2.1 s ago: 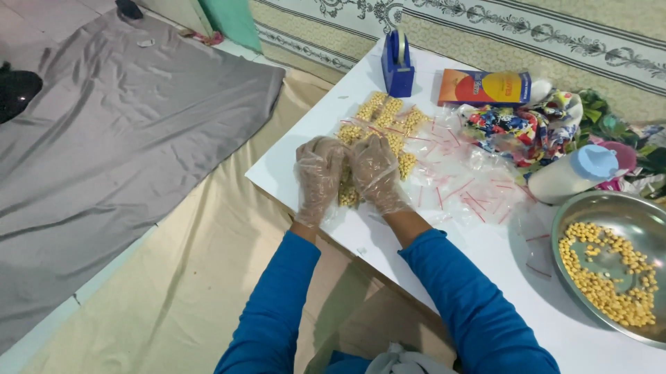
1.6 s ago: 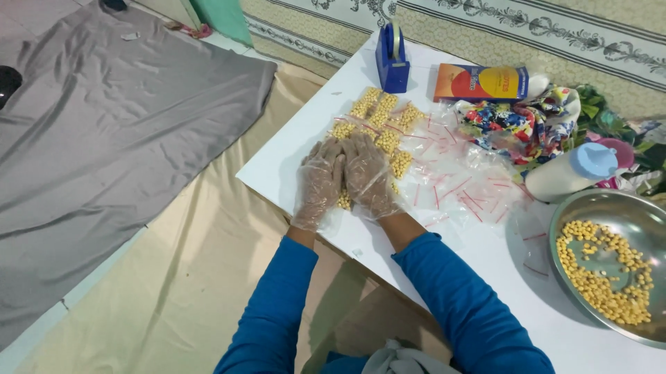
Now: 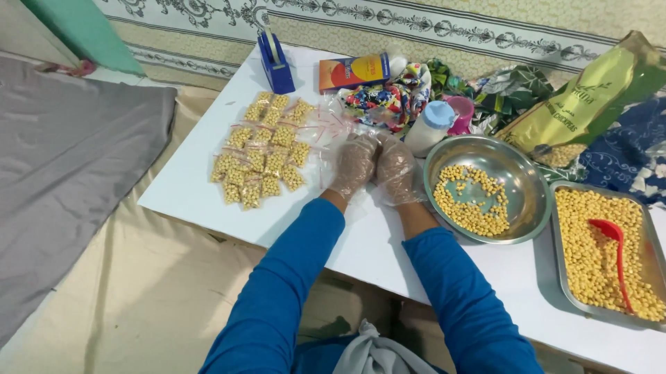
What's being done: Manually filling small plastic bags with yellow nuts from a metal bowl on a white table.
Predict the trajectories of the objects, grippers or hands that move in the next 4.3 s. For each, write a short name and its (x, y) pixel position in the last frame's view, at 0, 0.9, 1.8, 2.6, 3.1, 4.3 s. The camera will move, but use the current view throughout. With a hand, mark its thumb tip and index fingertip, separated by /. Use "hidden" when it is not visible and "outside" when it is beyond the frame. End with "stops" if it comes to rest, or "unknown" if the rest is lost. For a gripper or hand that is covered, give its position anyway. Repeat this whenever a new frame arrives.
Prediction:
small clear zip bag with red seal: (377, 151) (378, 153) (375, 155) (488, 161) (489, 162) (495, 163)
left hand: (331, 146)/(333, 160) (377, 139)/(372, 137) (359, 134)/(348, 110) (482, 160)/(488, 148) (503, 172)/(488, 141) (490, 182)/(484, 143)
right hand: (373, 142)/(369, 146) (372, 144)/(384, 141) (389, 140)/(386, 140) (485, 165)/(486, 151) (494, 171)/(487, 149) (509, 157)/(500, 145)

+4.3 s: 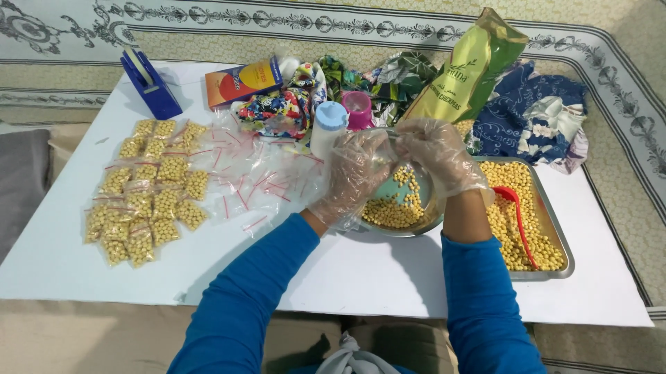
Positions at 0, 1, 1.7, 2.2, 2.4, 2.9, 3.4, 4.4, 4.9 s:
small clear zip bag with red seal: (394, 149) (394, 149) (385, 156) (382, 156) (382, 156) (385, 153) (383, 156) (389, 151) (392, 153)
left hand: (397, 167)/(383, 131) (402, 160)/(388, 124) (385, 147)/(385, 144) (381, 147)/(381, 145) (384, 145)/(383, 143) (379, 143)/(378, 141) (383, 143)/(381, 143) (388, 163)/(391, 135) (389, 153)/(390, 141)
right hand: (402, 142)/(392, 131) (396, 142)/(390, 144) (391, 143)/(383, 146) (385, 146)/(381, 149) (387, 144)/(382, 149) (386, 142)/(385, 146) (366, 157)/(372, 155) (392, 154)/(379, 143) (400, 149)/(397, 141)

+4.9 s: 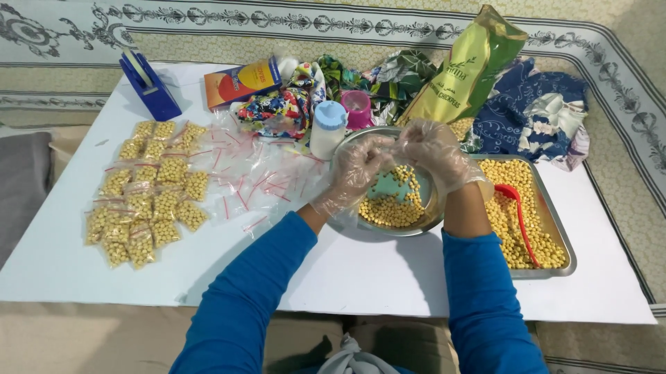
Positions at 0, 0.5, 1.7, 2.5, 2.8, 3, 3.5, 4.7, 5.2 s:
small clear zip bag with red seal: (393, 154) (387, 156) (376, 162) (384, 164) (386, 163) (389, 164) (390, 170) stops
left hand: (390, 154)/(391, 142) (400, 160)/(391, 135) (395, 155)/(375, 131) (401, 164)/(389, 132) (403, 170)/(392, 134) (406, 174)/(395, 135) (417, 177)/(409, 148) (402, 168)/(393, 131) (412, 174)/(399, 142)
right hand: (402, 150)/(399, 142) (384, 163)/(378, 157) (358, 197)/(367, 185) (384, 225)/(387, 193) (405, 200)/(399, 194) (413, 178)/(407, 171) (401, 159)/(393, 149) (414, 180)/(408, 177) (394, 162)/(386, 154)

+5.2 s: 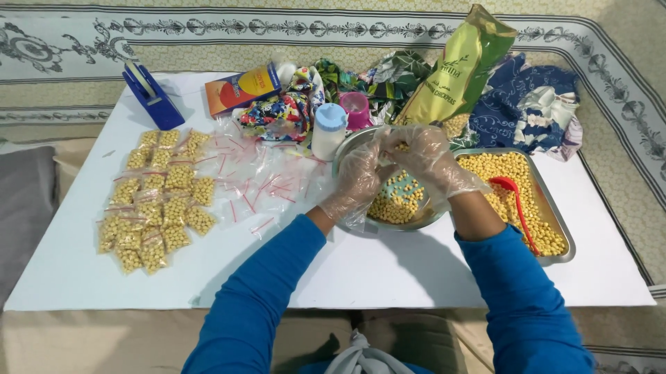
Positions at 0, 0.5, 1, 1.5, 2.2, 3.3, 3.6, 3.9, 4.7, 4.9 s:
left hand: (406, 167)/(392, 136) (394, 165)/(384, 128) (396, 158)/(383, 118) (394, 173)/(383, 126) (392, 166)/(375, 123) (397, 166)/(379, 130) (393, 166)/(377, 127) (387, 168)/(380, 127) (399, 170)/(394, 157) (395, 163)/(391, 150)
right hand: (387, 156)/(379, 149) (403, 179)/(398, 173) (382, 210)/(371, 200) (406, 161)/(397, 158) (401, 170)/(398, 156) (387, 155)/(373, 152) (391, 152)/(386, 149) (396, 158)/(388, 154) (399, 147)/(391, 140) (404, 144)/(396, 137)

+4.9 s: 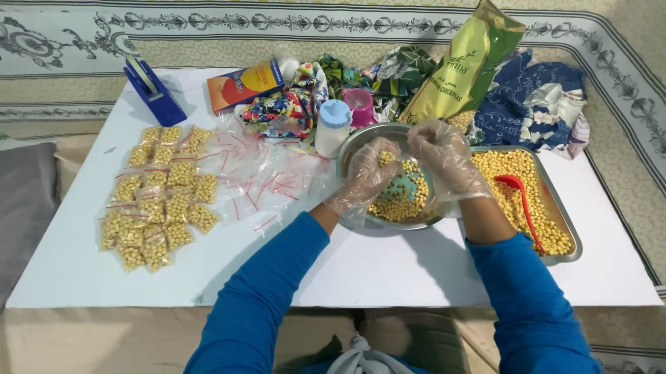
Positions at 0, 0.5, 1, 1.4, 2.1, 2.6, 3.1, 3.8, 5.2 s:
left hand: (401, 162)/(397, 148) (405, 151)/(398, 146) (405, 158)/(402, 147) (405, 165)/(400, 154) (397, 147)/(391, 140) (398, 145)/(393, 132) (401, 151)/(398, 139) (404, 159)/(397, 139) (387, 147)/(383, 152)
right hand: (411, 143)/(403, 136) (392, 209)/(389, 202) (418, 157)/(408, 154) (405, 144)/(394, 135) (404, 152)/(399, 140) (401, 203)/(398, 198) (414, 148)/(403, 146) (396, 148)/(395, 133) (399, 142)/(395, 147)

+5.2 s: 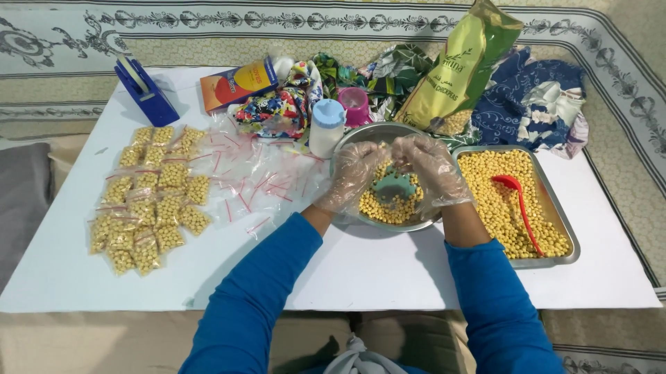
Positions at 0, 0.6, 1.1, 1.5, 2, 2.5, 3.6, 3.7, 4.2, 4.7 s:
small clear zip bag with red seal: (385, 166) (385, 168) (386, 168) (385, 164) (387, 164) (387, 162) (385, 162) (385, 162) (391, 164) (273, 182)
left hand: (385, 148)/(382, 153) (386, 149)/(387, 157) (386, 149)/(388, 158) (384, 148)/(385, 152) (381, 145)/(383, 151) (382, 141)/(381, 144) (387, 140)/(384, 142) (387, 140)/(385, 143) (386, 145)/(387, 146) (256, 169)/(261, 171)
right hand: (397, 143)/(393, 148) (391, 149)/(389, 148) (393, 147)/(388, 151) (391, 150)/(391, 153) (394, 138)/(391, 146) (400, 135)/(395, 146) (392, 143)/(390, 151) (391, 144)/(389, 150) (392, 139)/(389, 144) (281, 156)/(274, 160)

